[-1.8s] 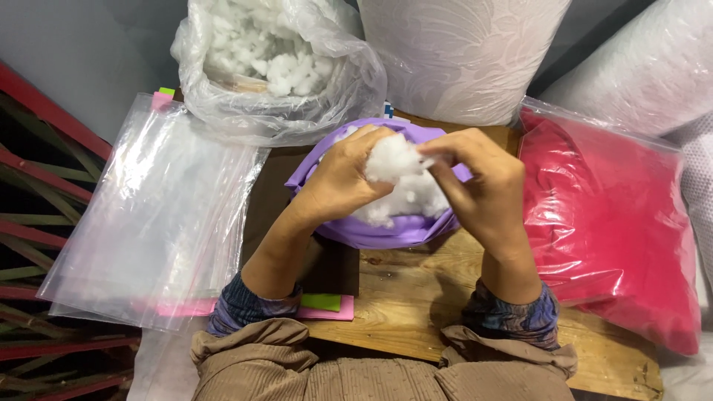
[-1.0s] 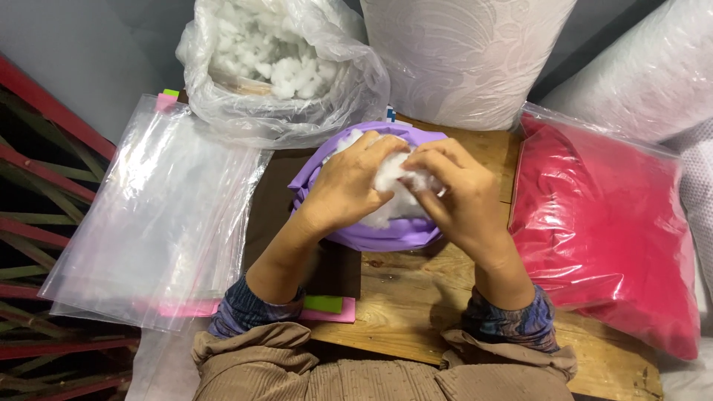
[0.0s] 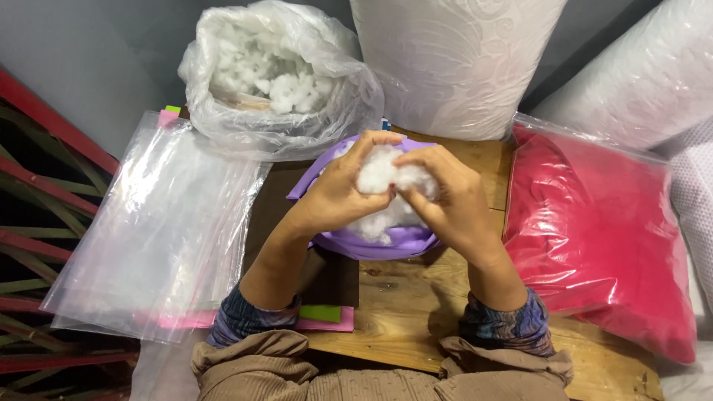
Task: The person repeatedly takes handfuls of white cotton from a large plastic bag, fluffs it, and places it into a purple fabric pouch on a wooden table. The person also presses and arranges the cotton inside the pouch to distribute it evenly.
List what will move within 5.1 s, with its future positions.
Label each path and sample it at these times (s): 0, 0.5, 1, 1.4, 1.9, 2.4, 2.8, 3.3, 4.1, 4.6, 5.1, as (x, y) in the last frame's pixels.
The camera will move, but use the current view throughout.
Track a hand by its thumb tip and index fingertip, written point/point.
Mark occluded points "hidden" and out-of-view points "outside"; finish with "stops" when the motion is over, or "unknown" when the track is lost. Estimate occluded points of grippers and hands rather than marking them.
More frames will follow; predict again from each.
handful of white cotton stuffing: (388, 172) (380, 165) (398, 171) (387, 174) (353, 152) (351, 144) (346, 147) (354, 147) (379, 143) (387, 152) (357, 147)
left hand: (393, 198)/(402, 139) (377, 190)/(389, 140) (383, 196)/(402, 146) (388, 195)/(398, 153) (379, 166)/(374, 142) (370, 152)/(367, 121) (359, 133)/(352, 104) (360, 130)/(350, 108) (380, 153)/(372, 140) (394, 172)/(388, 134) (380, 154)/(374, 131)
right hand: (397, 185)/(395, 162) (467, 156)/(472, 147) (415, 172)/(411, 142) (394, 190)/(395, 176) (485, 141)/(496, 129) (559, 124)/(570, 118) (356, 204)/(362, 194) (390, 199)/(389, 149) (448, 143)/(451, 137) (415, 172)/(422, 115) (461, 141)/(469, 132)

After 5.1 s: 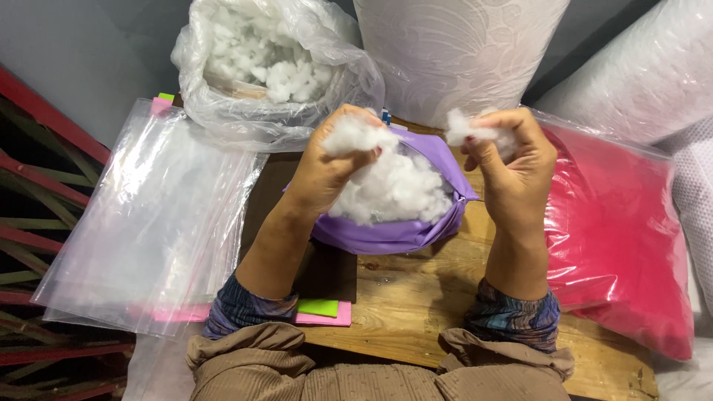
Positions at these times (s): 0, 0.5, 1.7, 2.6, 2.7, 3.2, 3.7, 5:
handful of white cotton stuffing: (359, 137) (376, 142) (373, 142) (384, 159) (384, 153) (387, 143) (384, 139) (342, 132)
left hand: (383, 145)/(377, 120) (382, 142)/(374, 116) (356, 159)/(375, 129) (373, 168)/(379, 147) (368, 158)/(373, 136) (381, 152)/(371, 124) (384, 151)/(369, 127) (369, 133)/(369, 131)
right hand: (468, 132)/(477, 123) (415, 161)/(415, 148) (444, 153)/(464, 142) (405, 179)/(425, 156) (421, 172)/(444, 157) (397, 176)/(419, 137) (455, 146)/(459, 118) (450, 157)/(455, 143)

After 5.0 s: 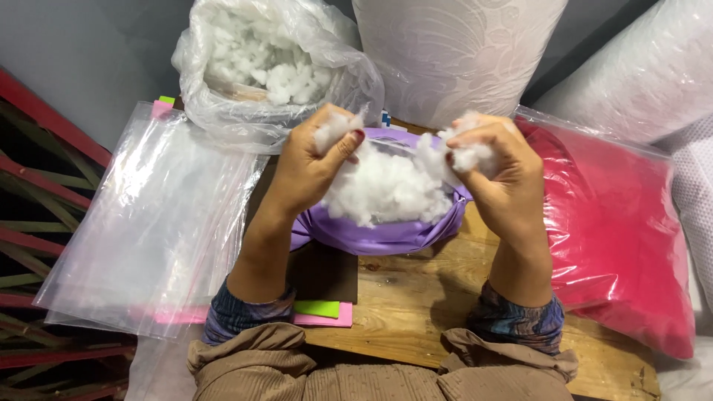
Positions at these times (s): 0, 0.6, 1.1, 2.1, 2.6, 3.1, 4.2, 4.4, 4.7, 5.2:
handful of white cotton stuffing: (340, 133) (337, 135) (364, 155) (358, 150) (394, 153) (401, 152) (394, 139) (402, 137) (398, 160) (425, 133)
left hand: (367, 133)/(367, 132) (356, 130)/(362, 134) (379, 162)/(369, 152) (375, 149)/(376, 134) (381, 152)/(377, 126) (387, 174)/(385, 132) (383, 157)/(379, 125) (384, 154)/(375, 125) (398, 183)/(393, 141) (379, 144)/(367, 126)
right hand: (447, 157)/(452, 143) (379, 202)/(374, 178) (402, 206)/(408, 134) (457, 138)/(471, 146) (416, 164)/(418, 127) (432, 158)/(434, 140) (421, 139)/(429, 132) (415, 146)/(422, 115) (384, 176)/(389, 129) (441, 132)/(446, 136)

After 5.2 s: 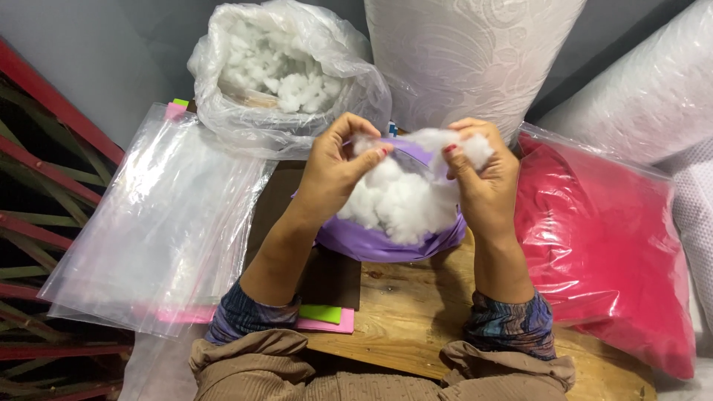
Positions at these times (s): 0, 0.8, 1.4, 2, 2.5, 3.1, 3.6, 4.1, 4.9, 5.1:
handful of white cotton stuffing: (432, 144) (422, 155) (388, 191) hidden hidden hidden hidden hidden hidden hidden
left hand: (387, 152)/(377, 135) (363, 152)/(371, 125) (366, 212)/(372, 192) (409, 201)/(405, 171) (390, 171)/(395, 152) (370, 191)/(382, 165) (374, 189)/(374, 168) (383, 182)/(386, 151) (378, 198)/(377, 163) (385, 196)/(383, 162)
right hand: (448, 143)/(453, 147) (432, 162)/(442, 159) (382, 241)/(378, 215) (398, 173)/(397, 171) (396, 204)/(401, 167) (375, 202)/(384, 166) (399, 205)/(414, 158) (417, 182)/(430, 148) (388, 191)/(388, 159) (391, 191)/(391, 158)

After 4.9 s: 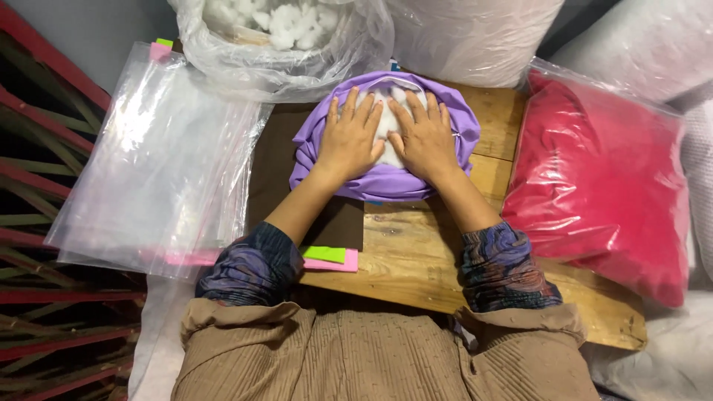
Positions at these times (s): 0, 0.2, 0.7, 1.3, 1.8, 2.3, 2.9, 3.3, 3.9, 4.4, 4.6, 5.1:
handful of white cotton stuffing: (297, 26) (297, 26) (297, 26) (297, 26) (296, 19) (291, 6) (407, 50) (412, 69) (406, 64) (401, 89) (404, 80) (389, 63)
left hand: (381, 143)/(380, 105) (389, 139)/(387, 101) (384, 117)/(379, 78) (391, 117)/(394, 86) (301, 39)/(292, 2) (289, 20)/(285, 27) (397, 70)/(398, 25) (387, 69)/(389, 48) (382, 64)/(382, 42) (418, 104)/(419, 69) (398, 89)/(403, 55) (373, 48)/(366, 37)
right hand: (391, 135)/(392, 101) (395, 133)/(395, 97) (390, 118)/(395, 85) (398, 114)/(399, 88) (308, 46)/(304, 12) (308, 19)/(316, 11) (400, 103)/(396, 80) (466, 93)/(482, 36) (520, 65)/(529, 25) (414, 97)/(413, 79) (461, 69)/(461, 66) (388, 131)/(387, 99)

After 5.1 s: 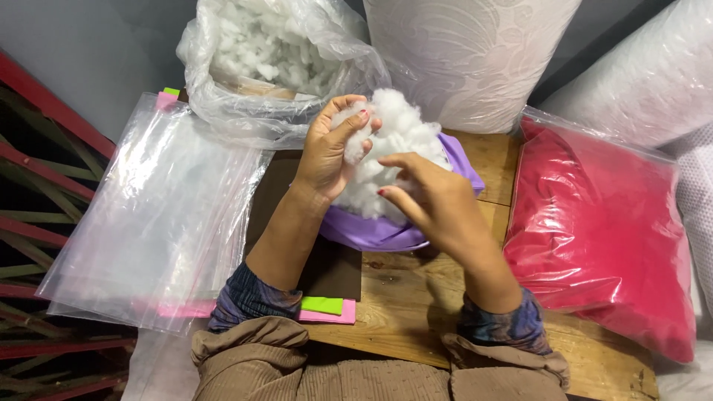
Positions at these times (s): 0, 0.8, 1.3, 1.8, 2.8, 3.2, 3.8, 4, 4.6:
handful of white cotton stuffing: (384, 125) (374, 111) (399, 133) (373, 116) (386, 142) (376, 148) (369, 152) (347, 142) (359, 145)
left hand: (368, 111)/(362, 99) (348, 102)/(339, 92) (390, 124)/(379, 96) (364, 108)/(361, 110) (400, 161)/(388, 125) (392, 154)/(392, 146) (376, 166)/(386, 138) (372, 158)/(374, 132) (388, 157)/(388, 134)
right hand: (384, 192)/(382, 162) (431, 171)/(438, 164) (406, 152)/(409, 137) (446, 142)/(446, 162) (426, 149)/(428, 145) (431, 148)/(428, 142) (386, 185)/(378, 182) (409, 170)/(398, 149) (426, 157)/(418, 147)

